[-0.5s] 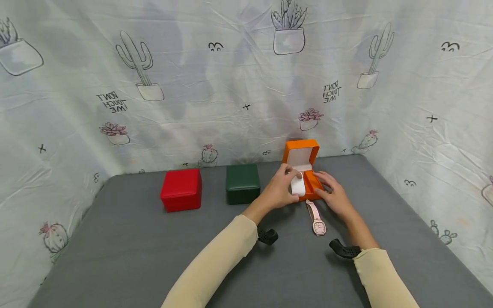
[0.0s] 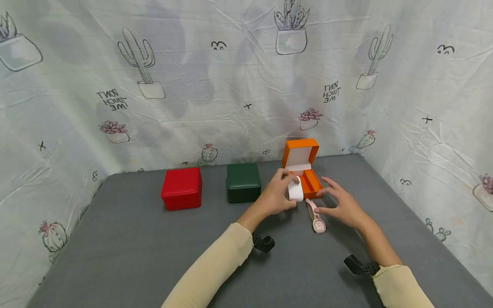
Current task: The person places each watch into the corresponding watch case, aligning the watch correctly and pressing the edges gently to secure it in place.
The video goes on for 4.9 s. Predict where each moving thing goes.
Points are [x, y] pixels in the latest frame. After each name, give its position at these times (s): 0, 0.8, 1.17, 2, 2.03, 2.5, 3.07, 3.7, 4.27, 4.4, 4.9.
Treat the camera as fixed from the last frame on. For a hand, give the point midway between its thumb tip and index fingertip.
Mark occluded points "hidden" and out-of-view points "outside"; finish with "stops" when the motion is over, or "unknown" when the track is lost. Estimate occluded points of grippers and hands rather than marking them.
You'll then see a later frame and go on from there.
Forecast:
pink wristwatch: [318, 224] [316, 220] [314, 201] [304, 177] [304, 177] [302, 177] [297, 179] [299, 180] [299, 182] [299, 181] [302, 175]
white watch cushion: [296, 190] [298, 195] [300, 192] [291, 174] [291, 174] [293, 176] [292, 180] [295, 181] [295, 182] [296, 182] [299, 177]
left hand: [298, 192] [298, 199] [299, 195] [293, 178] [293, 178] [294, 182] [294, 182] [294, 181] [294, 182] [293, 183] [300, 176]
right hand: [315, 205] [316, 223] [314, 204] [302, 168] [302, 168] [300, 167] [295, 170] [295, 170] [300, 169] [304, 168] [306, 173]

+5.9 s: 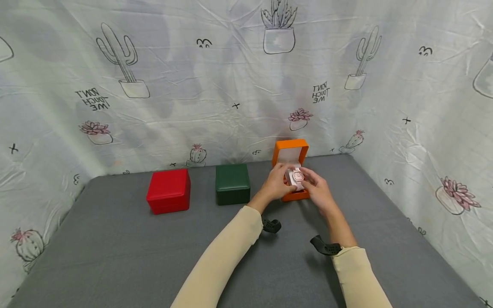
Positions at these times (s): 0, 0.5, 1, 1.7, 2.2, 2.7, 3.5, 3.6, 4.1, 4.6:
left hand: [295, 178] [295, 181] [297, 182] [294, 156] [294, 153] [292, 153] [299, 166] [300, 168] [300, 178] [299, 189]

